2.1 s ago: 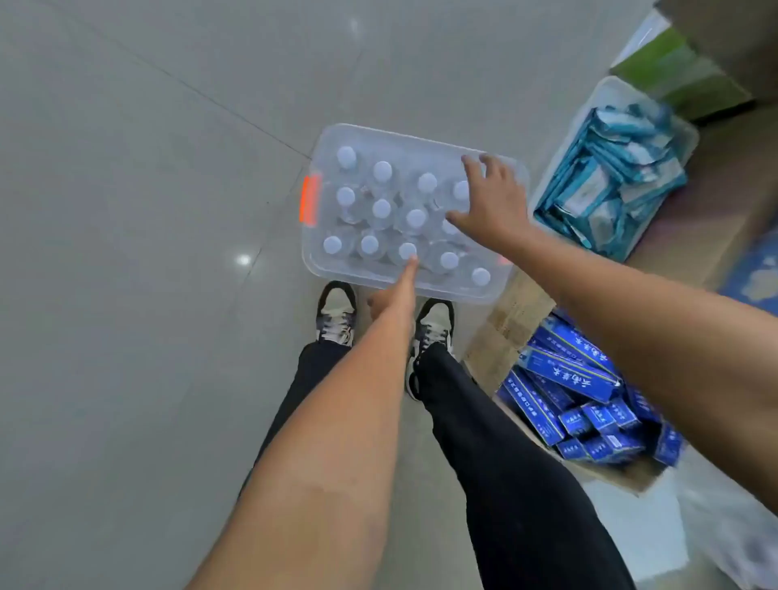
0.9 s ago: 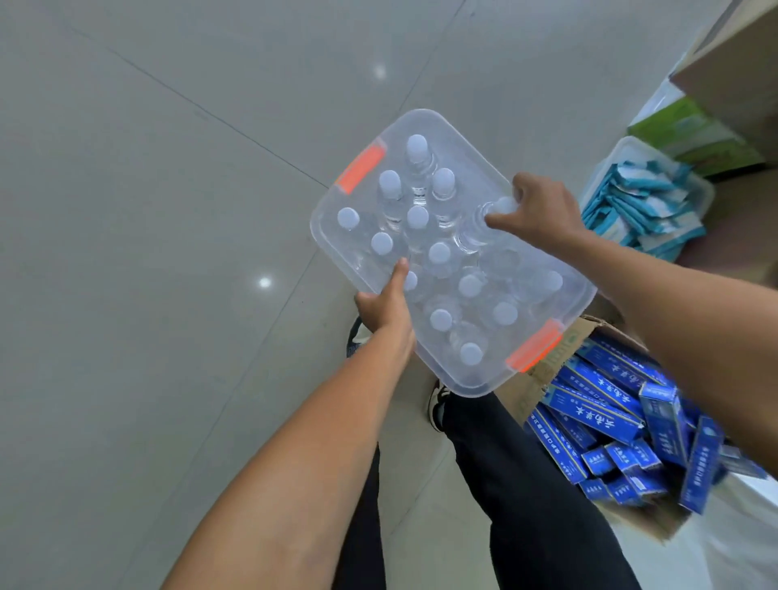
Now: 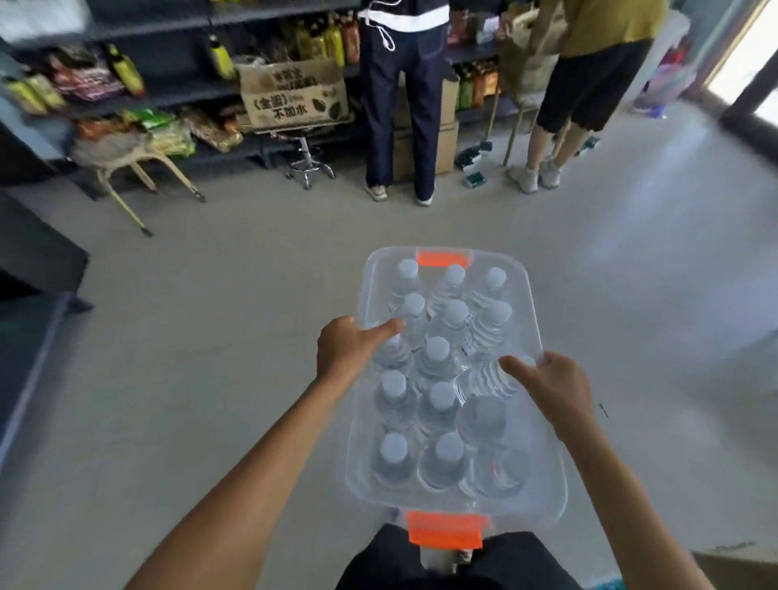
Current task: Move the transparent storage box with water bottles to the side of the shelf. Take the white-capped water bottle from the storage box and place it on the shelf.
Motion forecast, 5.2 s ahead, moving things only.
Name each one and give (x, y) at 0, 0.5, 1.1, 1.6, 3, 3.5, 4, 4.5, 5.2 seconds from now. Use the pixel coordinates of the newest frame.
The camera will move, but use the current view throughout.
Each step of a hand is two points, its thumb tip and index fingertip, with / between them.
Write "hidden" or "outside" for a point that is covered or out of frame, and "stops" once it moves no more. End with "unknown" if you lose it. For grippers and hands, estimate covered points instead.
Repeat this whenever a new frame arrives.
transparent storage box with orange latches: (452, 389) (356, 393) outside outside hidden hidden hidden hidden outside
white-capped water bottle: (405, 290) (251, 334) outside hidden hidden hidden hidden hidden outside
white-capped water bottle: (451, 330) (323, 342) outside outside hidden hidden hidden outside outside
white-capped water bottle: (501, 471) (440, 413) (321, 535) outside hidden hidden hidden outside outside
white-capped water bottle: (445, 460) (399, 450) outside outside hidden hidden hidden outside outside
white-capped water bottle: (395, 400) (322, 455) outside outside hidden hidden hidden hidden hidden
white-capped water bottle: (394, 460) (353, 508) outside outside hidden hidden hidden outside outside
left hand: (400, 320)/(357, 342) (261, 365)/(225, 422) outside unknown
right hand: (504, 363)/(539, 387) (370, 322)/(417, 320) (157, 541)/(209, 484) outside unknown

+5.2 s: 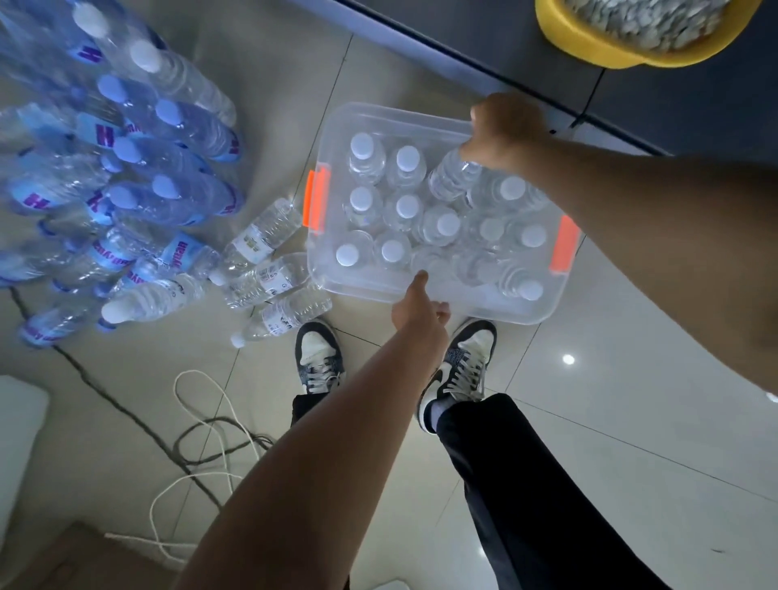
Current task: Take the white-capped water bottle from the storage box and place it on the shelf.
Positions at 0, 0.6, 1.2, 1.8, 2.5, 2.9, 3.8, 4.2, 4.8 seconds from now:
white-capped water bottle: (353, 255) (348, 254) (348, 249) (119, 188) hidden hidden hidden hidden hidden
white-capped water bottle: (406, 213) (393, 213) (394, 216) (299, 157) hidden hidden hidden hidden hidden
left hand: (431, 272)/(435, 293) (352, 292)/(324, 278) (351, 251)/(339, 227) (201, 184)/(132, 170) unknown
right hand: (474, 150)/(484, 133) (404, 222)/(407, 182) (408, 217)/(397, 195) (321, 174)/(313, 134) unknown

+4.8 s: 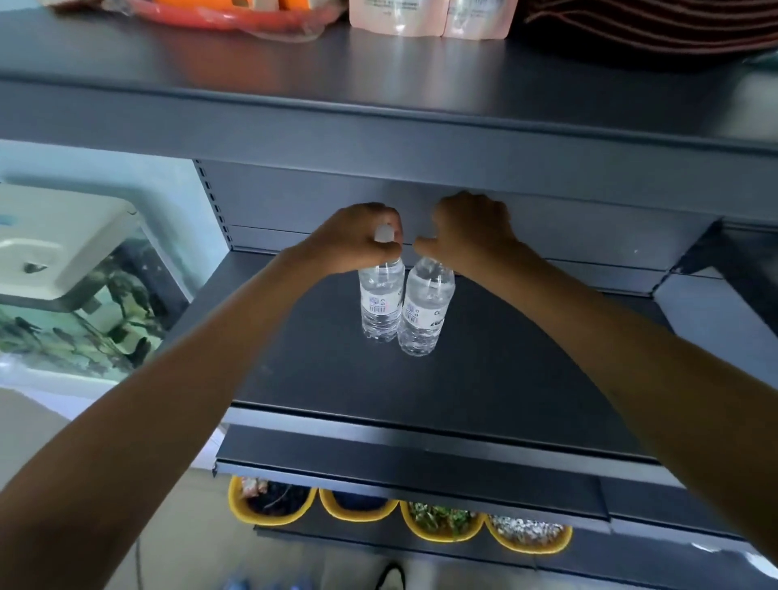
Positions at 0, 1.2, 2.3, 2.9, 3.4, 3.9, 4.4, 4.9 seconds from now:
white-capped water bottle: (382, 287) (364, 274) (236, 215) stops
white-capped water bottle: (427, 302) (409, 285) (276, 216) stops
left hand: (399, 251)/(399, 248) (377, 317)/(351, 299) (256, 257)/(240, 259) (260, 259)/(240, 262) (307, 309)/(295, 297) (513, 425)/(517, 416) outside/(654, 578) outside
right hand: (416, 234)/(444, 225) (385, 332)/(406, 291) (274, 266)/(286, 251) (279, 262)/(297, 256) (323, 314)/(325, 297) (530, 434)/(527, 410) outside outside

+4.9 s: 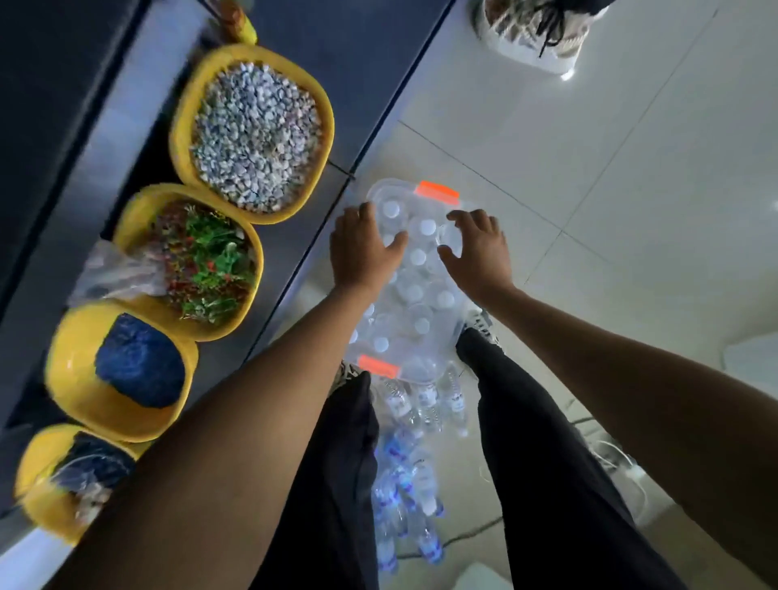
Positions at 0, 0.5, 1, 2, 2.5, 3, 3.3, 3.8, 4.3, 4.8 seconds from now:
white-capped water bottle: (391, 214) (394, 211) (419, 185) hidden hidden hidden hidden hidden hidden hidden
white-capped water bottle: (424, 232) (422, 225) (463, 205) hidden hidden hidden hidden hidden hidden hidden
left hand: (403, 231)/(371, 216) (406, 210)/(386, 195) (434, 181)/(406, 184) unknown
right hand: (442, 250)/(451, 220) (423, 232)/(424, 206) (468, 204)/(461, 182) unknown

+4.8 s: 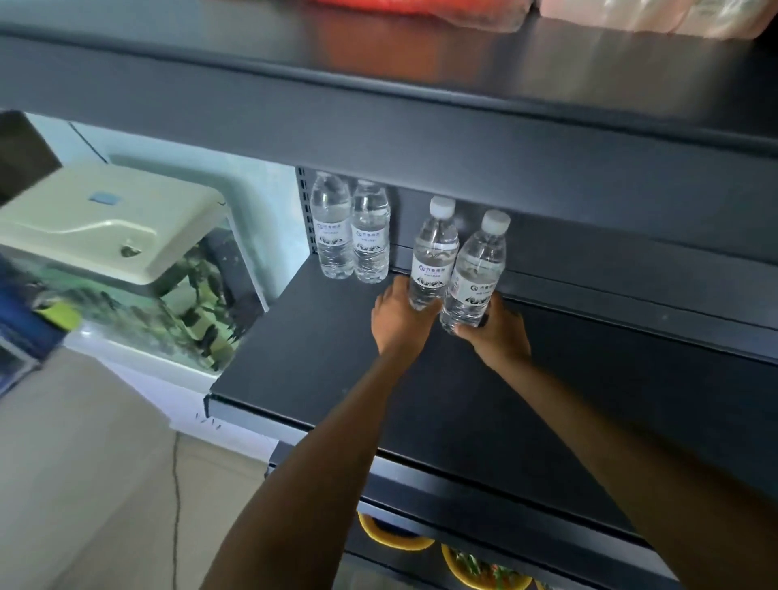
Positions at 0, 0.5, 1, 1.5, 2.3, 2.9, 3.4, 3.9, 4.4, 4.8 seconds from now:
white-capped water bottle: (433, 255) (404, 237) (404, 235) (406, 232) (417, 239) stops
white-capped water bottle: (475, 275) (446, 247) (447, 238) (449, 239) (455, 246) stops
left hand: (438, 300)/(413, 293) (411, 281)/(387, 284) (408, 283)/(386, 284) (409, 282)/(387, 286) (520, 381)/(506, 355) outside outside outside outside outside
right hand: (450, 323)/(472, 296) (420, 295)/(444, 274) (421, 288)/(450, 263) (425, 289)/(447, 279) (531, 372)/(541, 354) outside outside outside outside outside

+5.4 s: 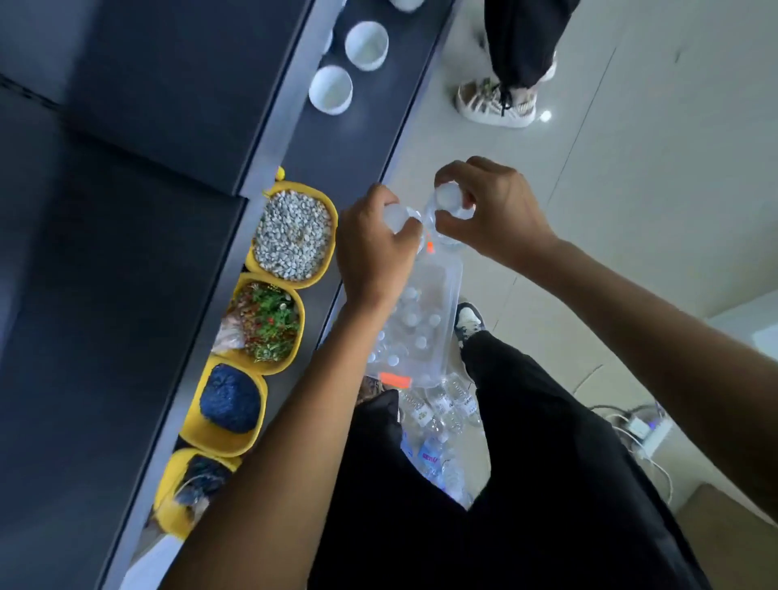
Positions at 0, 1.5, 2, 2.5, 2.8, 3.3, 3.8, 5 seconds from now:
white-capped water bottle: (402, 228) hidden hidden outside outside outside outside outside
white-capped water bottle: (449, 212) hidden outside outside outside outside outside outside

